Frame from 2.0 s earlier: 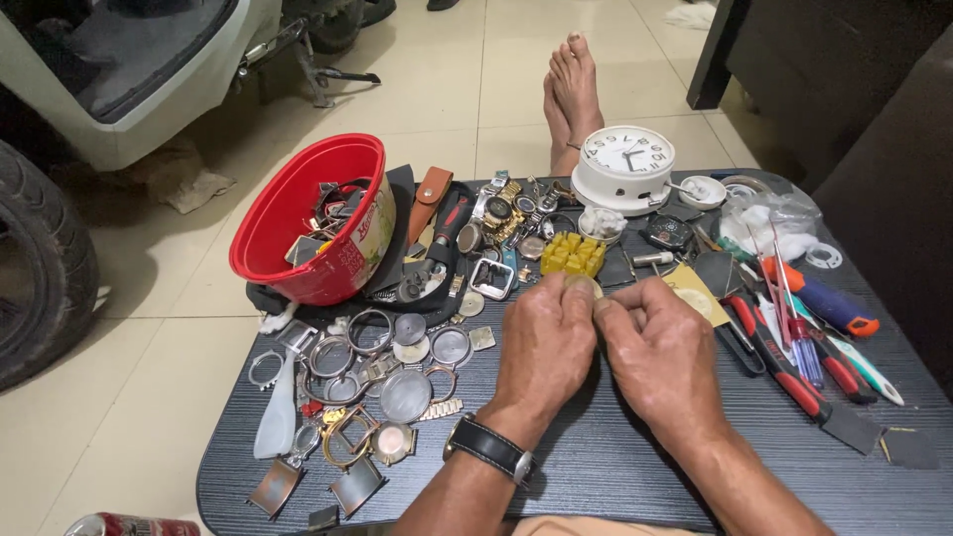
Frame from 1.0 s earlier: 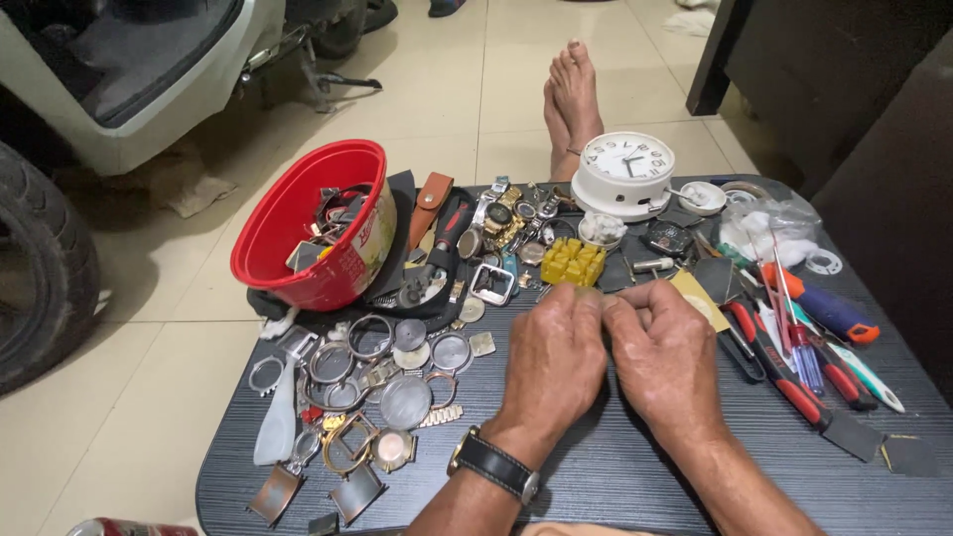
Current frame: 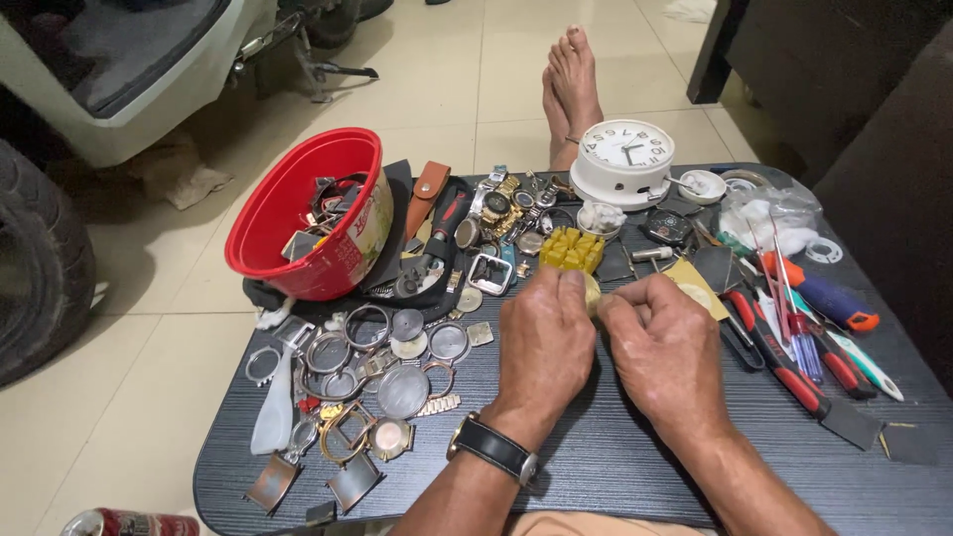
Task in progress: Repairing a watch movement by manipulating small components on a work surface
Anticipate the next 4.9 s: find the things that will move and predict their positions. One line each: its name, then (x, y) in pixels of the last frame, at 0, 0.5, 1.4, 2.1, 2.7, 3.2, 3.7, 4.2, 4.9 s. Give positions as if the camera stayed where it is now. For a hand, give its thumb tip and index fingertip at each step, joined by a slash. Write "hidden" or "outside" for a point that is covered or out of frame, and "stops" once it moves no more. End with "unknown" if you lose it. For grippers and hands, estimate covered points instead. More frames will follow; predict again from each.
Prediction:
left hand: (573, 271)/(580, 298) (576, 280)/(575, 303) (580, 283)/(577, 302) (577, 284)/(575, 308) (567, 275)/(571, 289) (569, 279)/(574, 298) (562, 272)/(564, 283) (569, 277)/(575, 292) (560, 274)/(567, 282)
right hand: (611, 306)/(609, 308) (611, 307)/(615, 318) (611, 316)/(612, 330) (605, 309)/(611, 323) (606, 320)/(606, 332) (603, 313)/(604, 324) stops

